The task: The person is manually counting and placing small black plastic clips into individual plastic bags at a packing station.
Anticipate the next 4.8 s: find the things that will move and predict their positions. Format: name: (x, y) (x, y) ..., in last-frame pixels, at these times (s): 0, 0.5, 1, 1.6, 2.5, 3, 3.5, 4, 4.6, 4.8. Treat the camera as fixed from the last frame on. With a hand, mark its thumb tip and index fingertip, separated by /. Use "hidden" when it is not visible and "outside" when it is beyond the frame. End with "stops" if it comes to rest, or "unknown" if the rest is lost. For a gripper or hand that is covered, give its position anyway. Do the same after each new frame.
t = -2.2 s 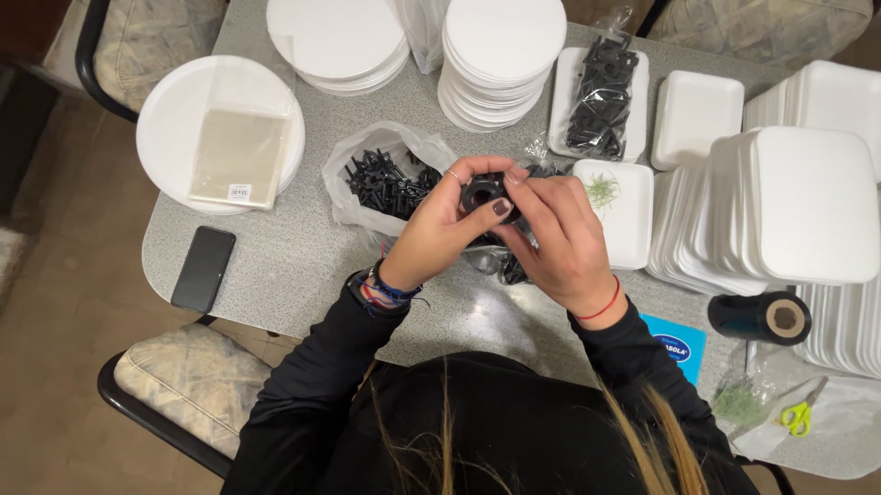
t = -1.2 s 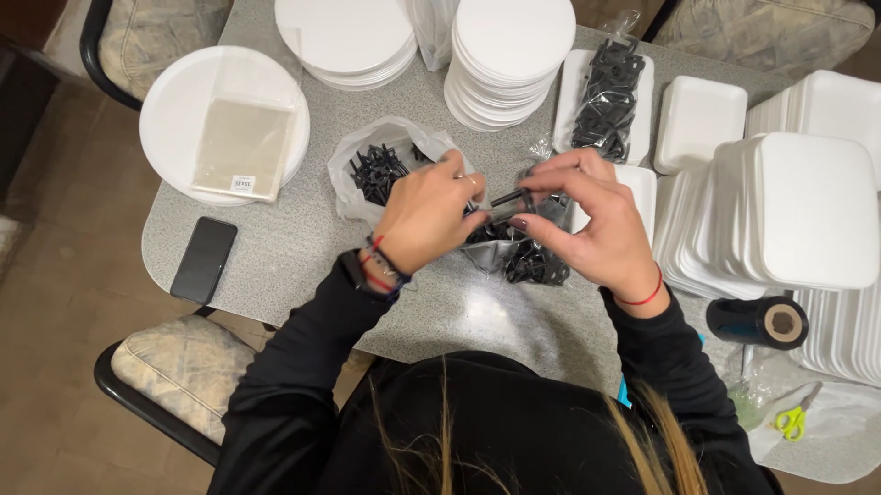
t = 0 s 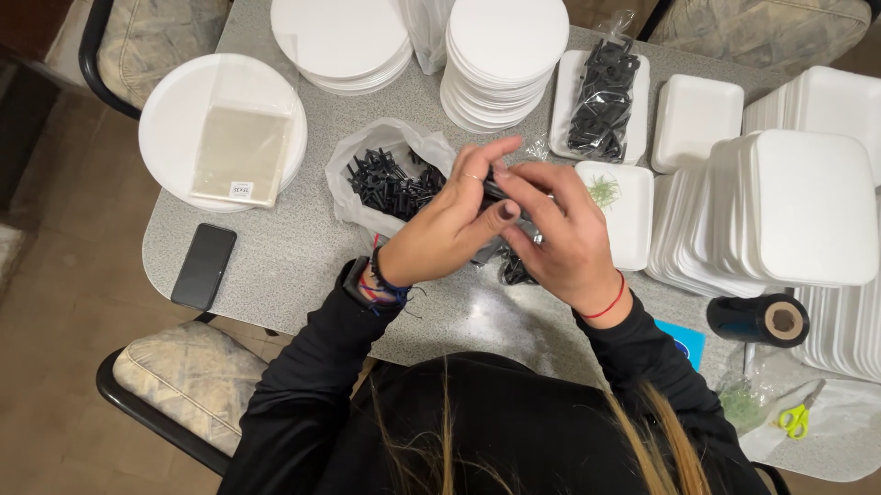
small clear plastic bag being filled: (487, 252) (487, 252) (487, 252) (504, 212) (511, 211) (510, 217) (502, 221) (496, 211) stops
handful of black plastic clips: (496, 193) (477, 186) (488, 235) (493, 248) (491, 254) hidden hidden hidden hidden hidden
black plastic clip: hidden (574, 168) (556, 185) (544, 201) hidden hidden hidden hidden hidden hidden
left hand: (515, 204)/(510, 136) (471, 189)/(476, 140) (478, 248)/(495, 221) (484, 249)/(488, 229) (477, 262)/(503, 242) (496, 250)/(504, 175) (481, 198)/(508, 180) (458, 184)/(495, 154) (407, 205)/(404, 196) (396, 190)/(396, 184)
right hand: (499, 219)/(503, 173) (555, 185)/(604, 151) (549, 202)/(581, 164) (532, 220)/(541, 185) (535, 221)/(552, 208) (546, 224)/(546, 213) (535, 205)/(531, 200) (544, 207)/(548, 191) (534, 287)/(539, 272) (534, 285)/(539, 268)

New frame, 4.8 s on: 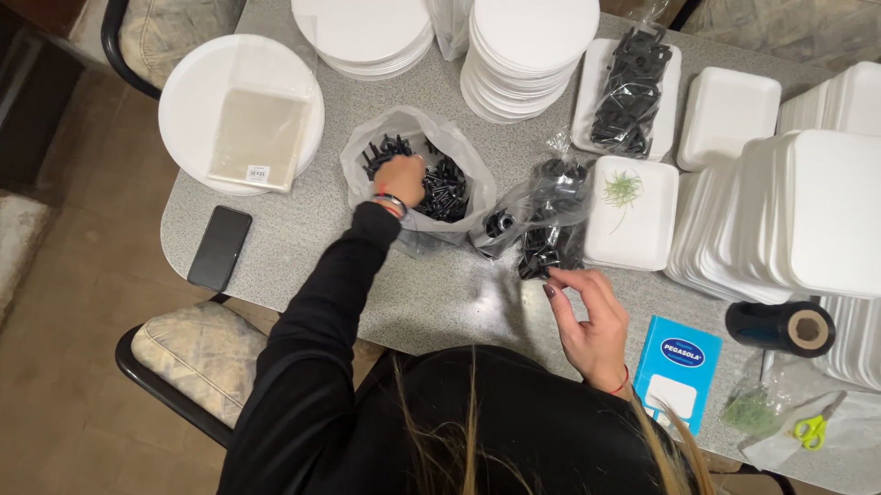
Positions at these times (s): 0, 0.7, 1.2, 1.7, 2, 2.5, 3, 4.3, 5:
white plastic bag of black clips: (420, 176) (420, 176) (420, 176) (420, 176) (418, 189) (388, 181) stops
black plastic clip: hidden (530, 186) (542, 203) hidden hidden hidden hidden hidden hidden
handful of black plastic clips: hidden hidden hidden hidden hidden hidden (400, 156) (462, 134) (475, 148)
left hand: (411, 181)/(412, 174) (536, 202)/(557, 161) (500, 208)/(510, 193) (513, 242)/(514, 182) (406, 123)/(415, 117) (404, 194)/(406, 158) (394, 138)/(402, 134) (439, 119)/(459, 101) (432, 115)/(479, 111)
right hand: (550, 288)/(555, 270) (534, 213)/(542, 206) (557, 217)/(558, 199) (545, 223)/(548, 201) (589, 232)/(595, 211) (591, 254)/(600, 234) (604, 230)/(611, 211) (482, 137)/(476, 108) (493, 153)/(481, 131)

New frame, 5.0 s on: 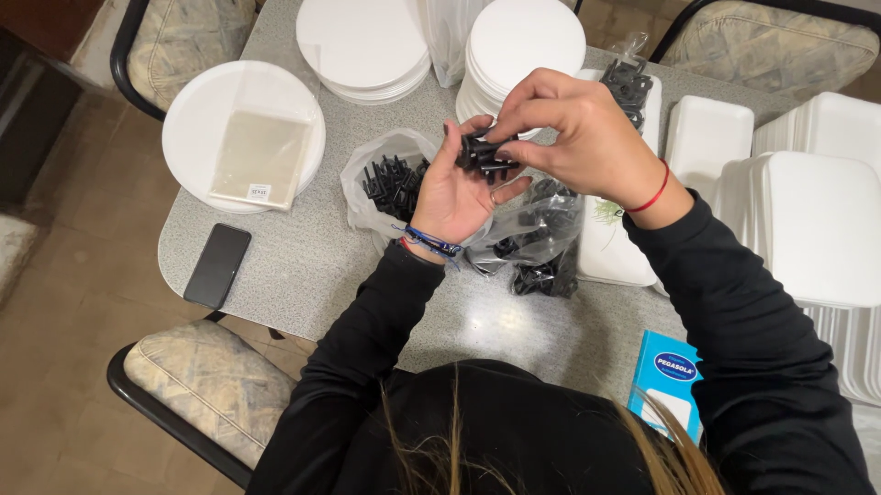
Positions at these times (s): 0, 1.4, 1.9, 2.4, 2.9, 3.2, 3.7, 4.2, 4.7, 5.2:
handful of black plastic clips: (485, 154) (484, 161) (463, 163) (456, 179) (465, 179) (486, 178) (463, 182) (457, 181) (487, 185) (516, 219)
black plastic clip: hidden (521, 149) (571, 197) hidden hidden hidden hidden hidden hidden hidden
black plastic clip: hidden hidden hidden hidden hidden (518, 188) (568, 226) (530, 220) hidden hidden
left hand: (444, 125)/(487, 123) (495, 176)/(489, 148) (458, 164)/(463, 149) (451, 177)/(459, 165) (460, 178)/(470, 163) (488, 179)/(501, 159) (470, 175)/(479, 174) (464, 176)/(474, 172) (505, 194)/(509, 188) (543, 247)/(544, 210)
right hand: (503, 156)/(493, 135) (527, 170)/(505, 122) (566, 210)/(562, 174) (555, 224)/(541, 213) (523, 219)/(523, 181) (516, 214)/(521, 179) (578, 226)/(579, 212) (551, 219)/(545, 218) (519, 213)/(517, 175) (533, 233)/(514, 196)

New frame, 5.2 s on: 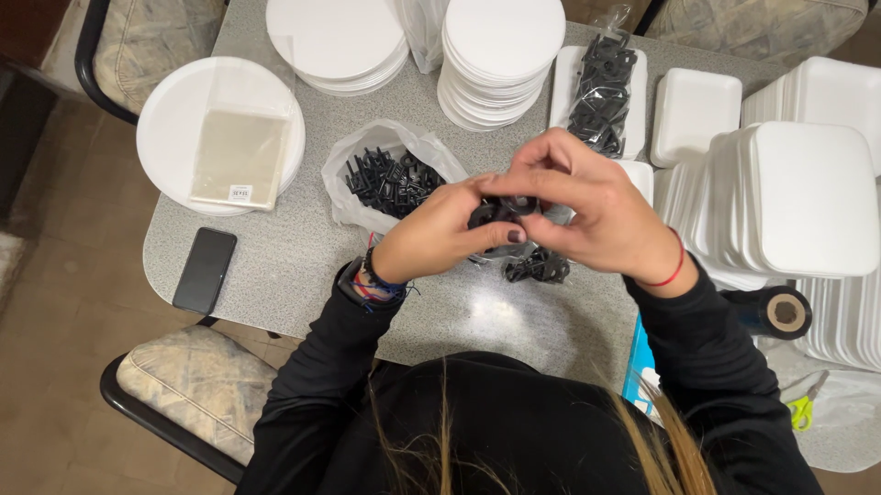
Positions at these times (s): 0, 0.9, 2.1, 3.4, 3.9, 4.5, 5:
small clear plastic bag being filled: (502, 243) (504, 229) (529, 232) (537, 229) (518, 228) stops
handful of black plastic clips: (496, 212) (478, 194) (502, 193) hidden hidden hidden hidden
black plastic clip: hidden hidden (551, 181) (568, 213) hidden hidden hidden
left hand: (525, 239)/(526, 200) (492, 189)/(485, 189) (510, 222)/(520, 168) (511, 224)/(513, 211) (483, 209)/(501, 195) (397, 187)/(405, 185) (379, 202)/(370, 167)
right hand: (514, 225)/(492, 188) (514, 239)/(523, 195) (552, 205)/(571, 161) (584, 207)/(589, 200) (531, 215)/(538, 203) (557, 299)/(564, 298) (531, 311)/(538, 307)

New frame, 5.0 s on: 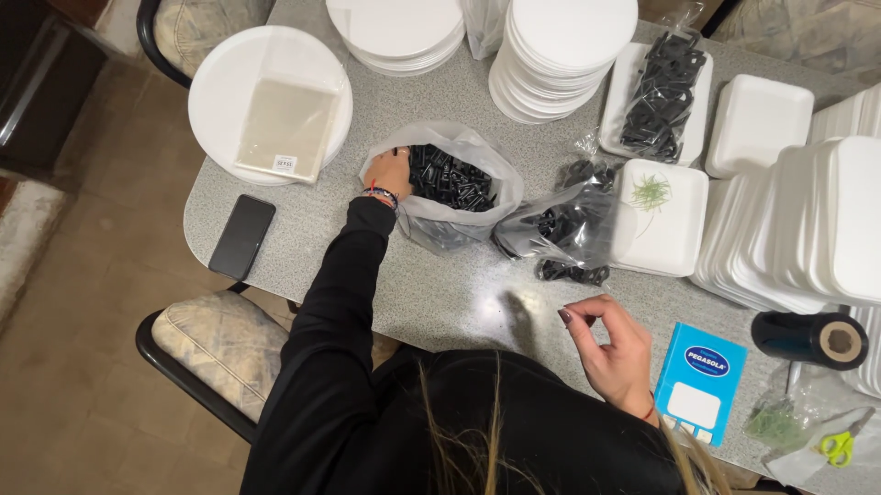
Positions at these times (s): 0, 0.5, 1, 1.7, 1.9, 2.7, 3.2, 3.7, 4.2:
handful of black plastic clips: hidden (414, 162) (510, 160) (532, 175) (527, 192) (574, 210) (589, 202) (554, 168) (599, 193)
black plastic clip: hidden hidden hidden (630, 204) (601, 221) hidden hidden hidden hidden
left hand: (410, 188)/(403, 152) (423, 177)/(415, 154) (524, 171)/(524, 142) (557, 180)/(559, 152) (554, 206)/(559, 173) (580, 236)/(562, 200) (595, 235)/(584, 194) (567, 198)/(571, 154) (602, 228)/(616, 163)
right hand: (565, 314)/(573, 310) (564, 314)/(570, 311) (596, 234)/(611, 225) (631, 225)/(662, 186) (602, 244)/(616, 206) (584, 246)/(583, 183) (611, 227)/(623, 199) (570, 241)/(581, 218) (604, 219)/(616, 198)

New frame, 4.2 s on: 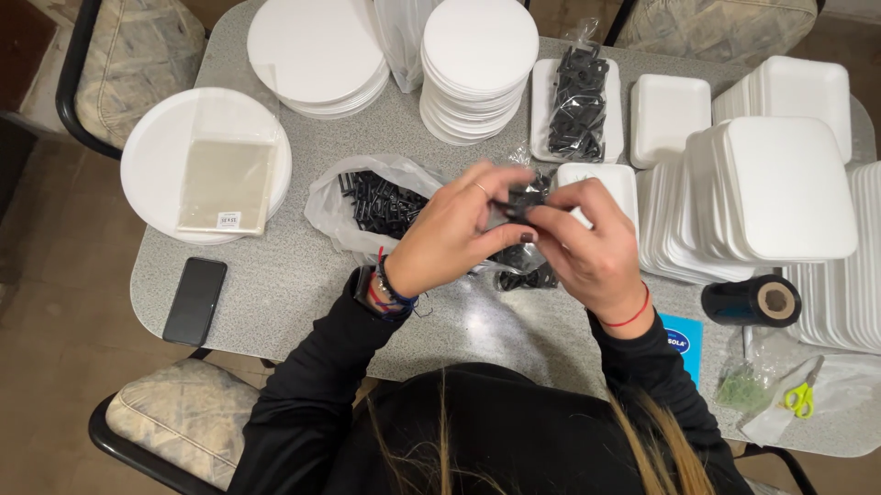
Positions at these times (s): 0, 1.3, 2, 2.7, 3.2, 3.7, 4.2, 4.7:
small clear plastic bag being filled: (512, 250) (485, 232) (498, 243) (498, 243) (505, 245) (500, 242) (490, 253) (490, 250)
left hand: (528, 237)/(530, 177) (457, 201)/(493, 173) (368, 198)/(367, 189) (508, 233)/(499, 224) (482, 236)/(483, 221) (470, 230)/(493, 202) (362, 180)/(368, 175) (377, 186)/(375, 183)
right hand: (531, 229)/(534, 209) (532, 221)/(517, 209) (578, 248)/(583, 238) (514, 239)/(538, 204) (529, 243)/(540, 203) (521, 229)/(535, 186) (538, 217)/(541, 214) (536, 218)/(539, 216)

